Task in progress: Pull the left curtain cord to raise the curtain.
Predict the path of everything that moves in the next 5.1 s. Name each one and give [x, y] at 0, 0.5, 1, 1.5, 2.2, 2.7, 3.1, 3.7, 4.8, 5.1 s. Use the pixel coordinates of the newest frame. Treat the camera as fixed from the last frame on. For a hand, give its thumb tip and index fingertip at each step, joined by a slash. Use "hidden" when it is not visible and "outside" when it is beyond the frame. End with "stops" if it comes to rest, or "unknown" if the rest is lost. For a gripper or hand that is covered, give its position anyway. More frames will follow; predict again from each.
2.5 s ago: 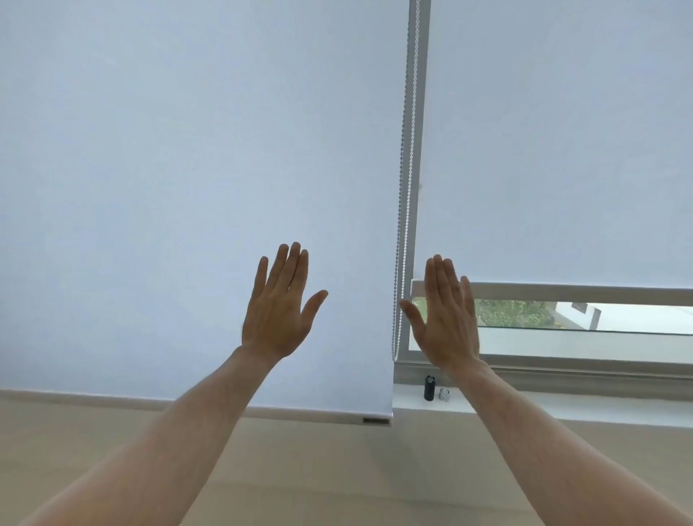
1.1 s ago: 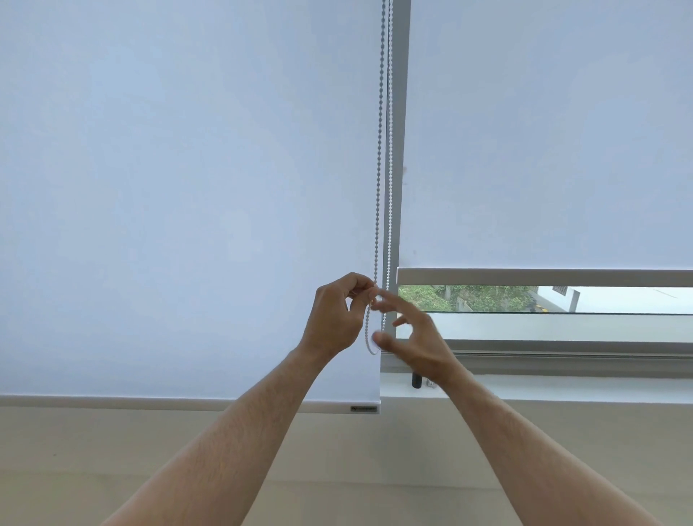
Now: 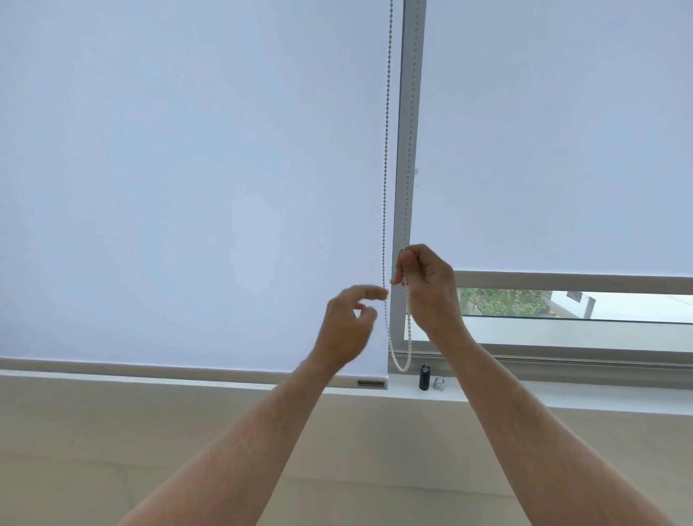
white beaded cord loop: [396, 201] [398, 194] [400, 183] [408, 177] [402, 178] [399, 177] [402, 173] [403, 157] [402, 162] [403, 170]
white roller blind: [195, 190] [206, 175] [204, 157] [209, 141] [215, 134] [215, 121] [211, 107] [212, 77] [205, 49] [206, 30]
left hand: [371, 303]/[388, 289] [398, 262]/[400, 268] [395, 313]/[396, 320] [400, 307]/[402, 292] [405, 255]/[406, 252] [396, 291]/[395, 293] [406, 314]/[407, 309] [408, 214]/[412, 216] [414, 296]/[412, 300] [367, 241]/[389, 231]
right hand: [405, 258]/[397, 273] [391, 316]/[386, 329] [405, 218]/[389, 223] [412, 241]/[403, 254] [399, 304]/[391, 316] [413, 212]/[400, 214] [405, 201]/[396, 220] [398, 285]/[391, 305] [411, 179]/[400, 202] [411, 210]/[401, 236]

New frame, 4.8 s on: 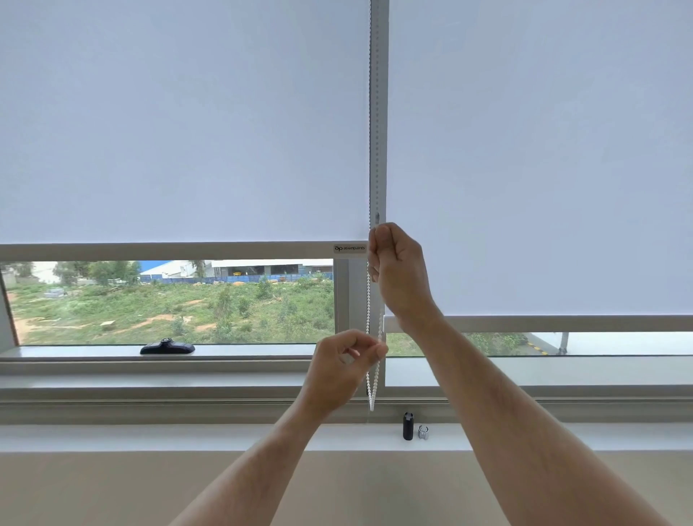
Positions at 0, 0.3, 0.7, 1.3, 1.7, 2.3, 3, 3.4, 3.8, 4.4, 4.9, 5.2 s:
white beaded cord loop: [371, 217] [374, 224] [363, 202] [362, 185] [368, 174] [373, 173] [369, 129] [372, 110] [374, 93] [370, 63] [372, 48] [369, 30]
white roller blind: [184, 130] [185, 116] [177, 83] [161, 32] [150, 11] outside outside outside outside outside outside outside
left hand: [389, 347]/[387, 350] [340, 296]/[361, 283] [383, 205]/[387, 217] [386, 248]/[385, 257] [390, 252]/[399, 266] [383, 140]/[387, 152] [372, 210]/[376, 222] [376, 207]/[382, 227] [349, 89]/[365, 120] [371, 112]/[379, 125] [376, 176]/[379, 193] [366, 182]/[373, 195]
right hand: [380, 234]/[371, 256] [381, 263]/[373, 287] [374, 302]/[367, 329] [386, 149]/[368, 171] [380, 161]/[371, 184] [372, 239]/[366, 262] [374, 99]/[355, 122] [382, 107]/[365, 126] [383, 154]/[369, 177] [395, 153]/[364, 179] [369, 53]/[349, 69] [369, 83]/[350, 102]

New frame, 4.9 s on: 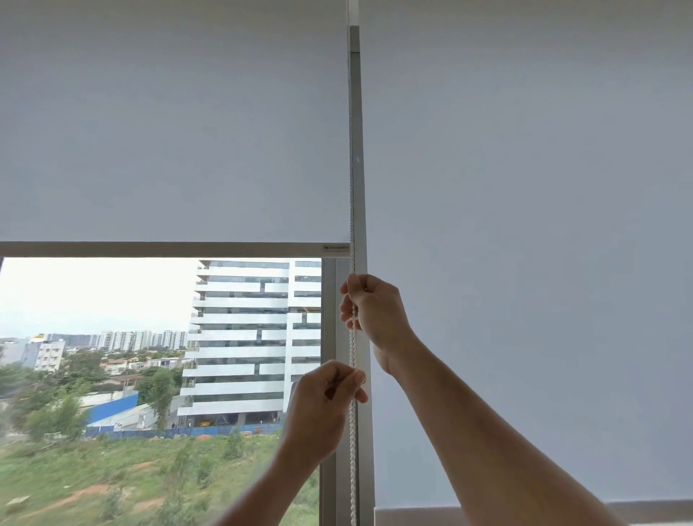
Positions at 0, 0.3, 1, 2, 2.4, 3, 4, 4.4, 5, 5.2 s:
white beaded cord loop: [353, 282] [351, 274] [356, 256] [352, 248] [353, 238] [355, 229] [357, 234] [351, 241] stops
white roller blind: [174, 128] [169, 117] [174, 86] [151, 50] [148, 37] [147, 23] [160, 21] [168, 28] [157, 18] [149, 13]
left hand: [359, 372]/[361, 388] [350, 384]/[356, 390] [361, 297]/[364, 309] [350, 336]/[367, 344] [343, 246]/[356, 256] [361, 283]/[363, 285] [348, 305]/[366, 327] [357, 250]/[365, 265] [368, 302]/[372, 318] [372, 316]/[374, 334]
right hand: [351, 283]/[336, 295] [352, 304]/[337, 321] [352, 362]/[342, 379] [368, 257]/[353, 282] [355, 309]/[341, 335] [382, 318]/[349, 345] [359, 280]/[346, 293] [352, 318]/[341, 337] [381, 254]/[357, 277] [367, 239]/[349, 255]

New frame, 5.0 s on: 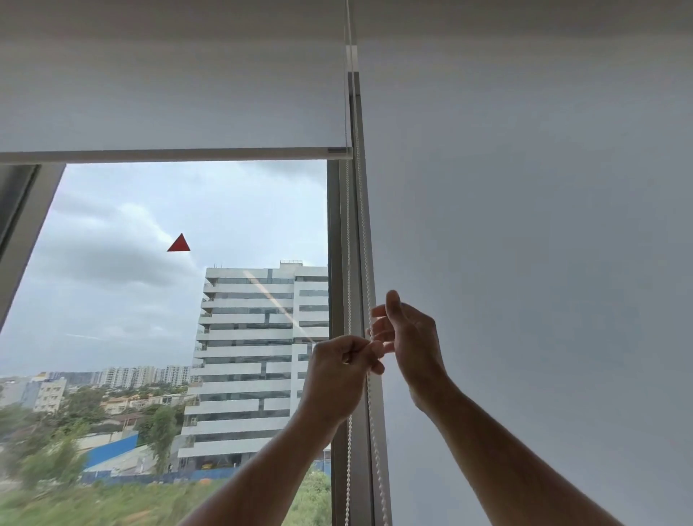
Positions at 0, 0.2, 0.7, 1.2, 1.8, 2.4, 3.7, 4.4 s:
white beaded cord loop: [360, 282] [361, 282] [369, 266] [364, 253] [362, 233] [364, 253] [359, 234] [354, 233]
white roller blind: [174, 80] [167, 76] [169, 54] [169, 26] [139, 2] [152, 14] [142, 0] outside
left hand: [381, 342]/[385, 359] [385, 357]/[388, 376] [354, 332]/[374, 355] [368, 249]/[381, 272] [384, 279]/[394, 308] [360, 308]/[384, 342] [375, 287]/[380, 307] [352, 253]/[364, 289]
right hand: [392, 292]/[368, 316] [377, 276]/[359, 293] [373, 300]/[361, 313] [366, 326]/[355, 344] [401, 227]/[377, 256] [373, 252]/[356, 265] [370, 228]/[355, 255] [354, 272]/[344, 300]

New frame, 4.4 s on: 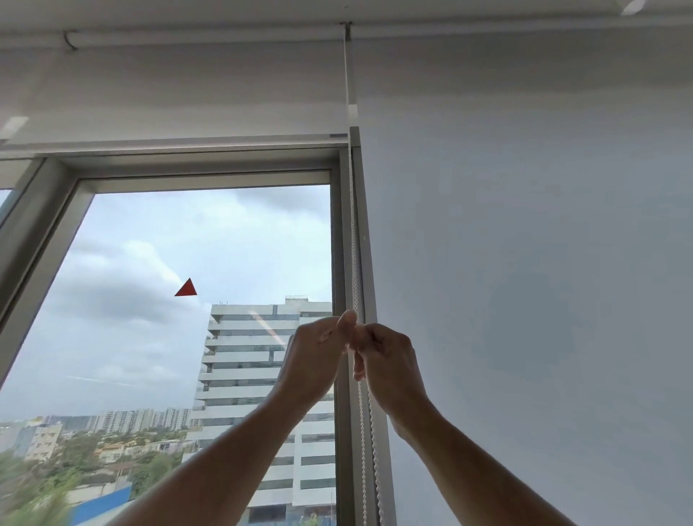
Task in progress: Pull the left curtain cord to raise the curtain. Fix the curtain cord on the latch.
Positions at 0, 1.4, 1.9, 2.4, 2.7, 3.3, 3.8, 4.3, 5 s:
white beaded cord loop: [356, 287] [356, 289] [363, 364] [379, 476] [386, 503] outside outside outside outside
white roller blind: [173, 92] [156, 70] [181, 127] hidden hidden hidden hidden hidden hidden
left hand: [353, 310]/[367, 343] [372, 383]/[382, 386] [384, 469]/[388, 466] outside outside outside outside outside outside
right hand: [356, 326]/[347, 355] [351, 337]/[344, 334] [363, 403]/[354, 404] [374, 489]/[354, 488] outside outside outside outside outside

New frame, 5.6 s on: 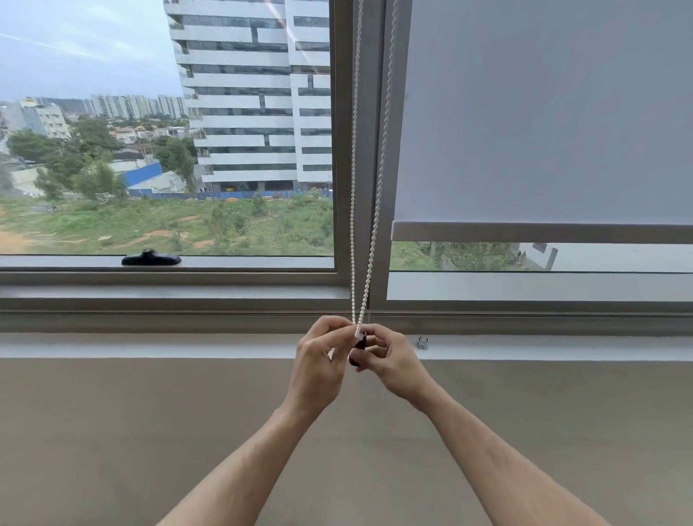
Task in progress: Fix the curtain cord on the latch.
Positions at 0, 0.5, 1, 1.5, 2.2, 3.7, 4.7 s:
white beaded cord loop: [365, 184] [375, 184] [393, 187] [364, 191] [363, 195] [356, 193] [363, 188]
black cylindrical cord weight: [358, 347] [355, 356] [354, 356] [350, 352] [353, 332] [376, 308] [363, 322]
small clear plastic clip: [421, 343] [421, 343] [421, 343] [421, 343] [421, 343] [397, 327] [366, 296]
left hand: [352, 334]/[364, 332] [343, 343]/[360, 334] [372, 344]/[376, 323] [374, 350]/[370, 320] [371, 341]/[366, 310] [375, 332]/[369, 302] [375, 329]/[372, 302]
right hand: [351, 352]/[348, 338] [348, 355]/[351, 340] [352, 351]/[350, 337] [353, 348]/[353, 337] [408, 365]/[405, 358] [395, 328]/[396, 324] [363, 300]/[370, 289]

